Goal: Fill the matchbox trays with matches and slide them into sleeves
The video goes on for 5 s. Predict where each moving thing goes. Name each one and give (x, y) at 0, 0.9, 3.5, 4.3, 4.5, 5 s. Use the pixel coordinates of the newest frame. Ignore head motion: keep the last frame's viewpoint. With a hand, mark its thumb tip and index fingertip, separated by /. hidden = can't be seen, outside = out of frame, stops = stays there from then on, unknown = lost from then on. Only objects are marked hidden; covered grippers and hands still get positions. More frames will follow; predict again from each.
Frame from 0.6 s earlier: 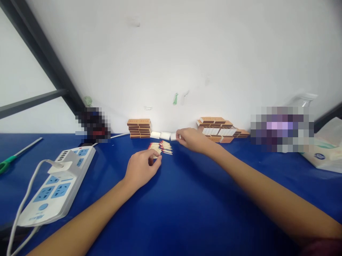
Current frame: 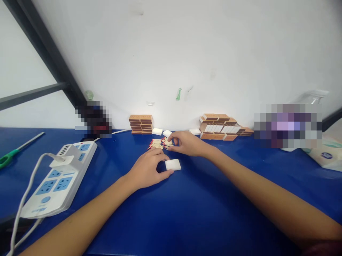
white matchbox tray: (173, 165) (172, 162) (180, 171) (175, 162) (176, 163) (177, 165)
bunch of red-tipped matches: (167, 144) (168, 142) (179, 172) (174, 163) (176, 164) hidden
few red-tipped matches: hidden hidden (179, 147) (179, 150) (180, 150) (176, 163)
left hand: (172, 171)/(170, 163) (171, 167)/(170, 161) (178, 177)/(177, 168) (172, 168)/(171, 162) stops
right hand: (169, 149)/(170, 145) (171, 146)/(174, 146) (196, 136)/(194, 133) (184, 149)/(186, 151) (184, 151)/(186, 153) (180, 162)/(180, 163)

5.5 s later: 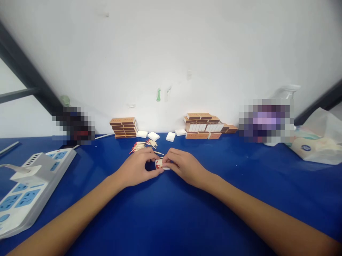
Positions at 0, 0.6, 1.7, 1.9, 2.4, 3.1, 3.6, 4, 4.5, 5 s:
white matchbox tray: (162, 164) (163, 165) (163, 167) (165, 169) (167, 173) (163, 166) (168, 177) (164, 167) (163, 164) (160, 162)
red-tipped match: hidden hidden hidden hidden hidden (158, 155) (158, 157) (165, 152) (164, 157) (160, 161)
left hand: (162, 169)/(161, 164) (161, 171)/(162, 162) (162, 171)/(162, 163) (163, 175)/(163, 167) (165, 179)/(164, 171) (162, 172)/(160, 164) (165, 185)/(163, 178) (162, 173)/(161, 166) (161, 170)/(161, 161) (160, 167)/(159, 160)
right hand: (165, 164)/(165, 166) (166, 163)/(163, 159) (166, 164)/(169, 167) (168, 157)/(170, 160) (166, 157)/(167, 156) (170, 156)/(172, 159) (158, 159)/(158, 158) (167, 152)/(167, 155) (166, 153)/(165, 155) (165, 161)/(164, 163)

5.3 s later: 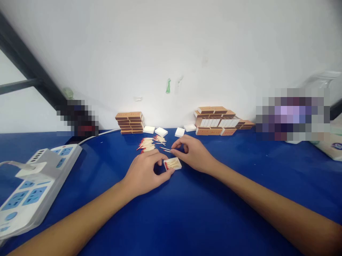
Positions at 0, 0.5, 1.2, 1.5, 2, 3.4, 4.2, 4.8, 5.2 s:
red-tipped match: (165, 149) (165, 149) (168, 151) (170, 162) hidden hidden hidden hidden hidden
small bunch of red-tipped matches: (159, 140) (159, 140) (159, 140) (159, 140) (158, 140) (173, 163) stops
right hand: (173, 151)/(173, 151) (176, 154)/(178, 157) (173, 151)/(176, 153) (168, 150)/(170, 151) (161, 143)/(163, 143) (179, 165)/(182, 165) (175, 167)/(179, 170) (177, 161)/(177, 165) (166, 145)/(168, 146)

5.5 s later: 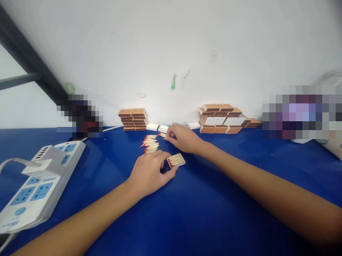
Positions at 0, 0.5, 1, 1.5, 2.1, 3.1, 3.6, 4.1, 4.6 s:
few red-tipped matches: (163, 136) (164, 137) (179, 160) (180, 163) (183, 163) (180, 166) hidden hidden hidden
red-tipped match: (170, 145) (174, 149) (180, 154) (180, 154) (180, 154) (180, 154) (179, 154) (178, 162) hidden
left hand: (174, 165)/(170, 161) (174, 165)/(170, 161) (175, 167)/(172, 162) (177, 170)/(174, 162) stops
right hand: (167, 138)/(168, 139) (167, 139)/(171, 140) (183, 155)/(187, 157) (186, 165)/(187, 163) (188, 159)/(190, 160) (181, 162)/(183, 164) (183, 153)/(183, 153) (183, 158)/(186, 161) (162, 134)/(165, 134)

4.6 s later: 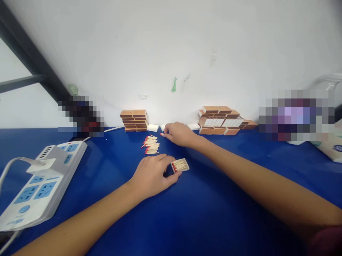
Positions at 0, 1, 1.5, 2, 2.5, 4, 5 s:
white matchbox tray: (180, 166) (183, 169) (191, 180) (182, 165) (177, 157) (167, 144) (179, 165)
red-tipped match: (163, 134) (184, 159) (182, 159) (188, 149) (178, 155) hidden hidden
red-tipped match: (163, 135) (173, 157) (173, 157) (173, 157) (173, 157) (171, 169) (179, 164)
left hand: (178, 171)/(175, 165) (181, 177)/(180, 168) (187, 186)/(185, 174) (180, 172)/(178, 164) (177, 161)/(174, 155) (166, 149)/(163, 144) (178, 170)/(176, 163)
right hand: (163, 135)/(166, 135) (189, 162)/(192, 166) (187, 159)/(185, 159) (189, 149)/(184, 146) (182, 154)/(182, 154) (173, 168)/(173, 169) (180, 165)/(182, 168)

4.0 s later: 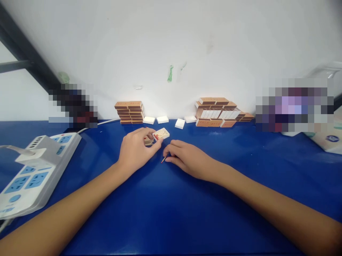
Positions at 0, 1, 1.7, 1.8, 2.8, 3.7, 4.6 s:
white matchbox tray: (161, 134) (173, 155) (179, 165) (180, 168) (185, 181) (174, 161) (175, 157)
red-tipped match: (164, 159) (172, 153) hidden hidden hidden hidden hidden
red-tipped match: hidden hidden hidden hidden (147, 144) (171, 142) (174, 155)
left hand: (160, 140)/(157, 135) (172, 160)/(170, 154) (175, 171)/(174, 162) (176, 174)/(175, 165) (181, 188)/(177, 178) (173, 167)/(169, 160) (172, 162)/(169, 156)
right hand: (167, 158)/(168, 160) (174, 155)/(176, 158) (175, 144)/(177, 146) (174, 139)/(177, 141) (154, 144)/(153, 141) (174, 140)/(178, 144) (178, 152)/(181, 156)

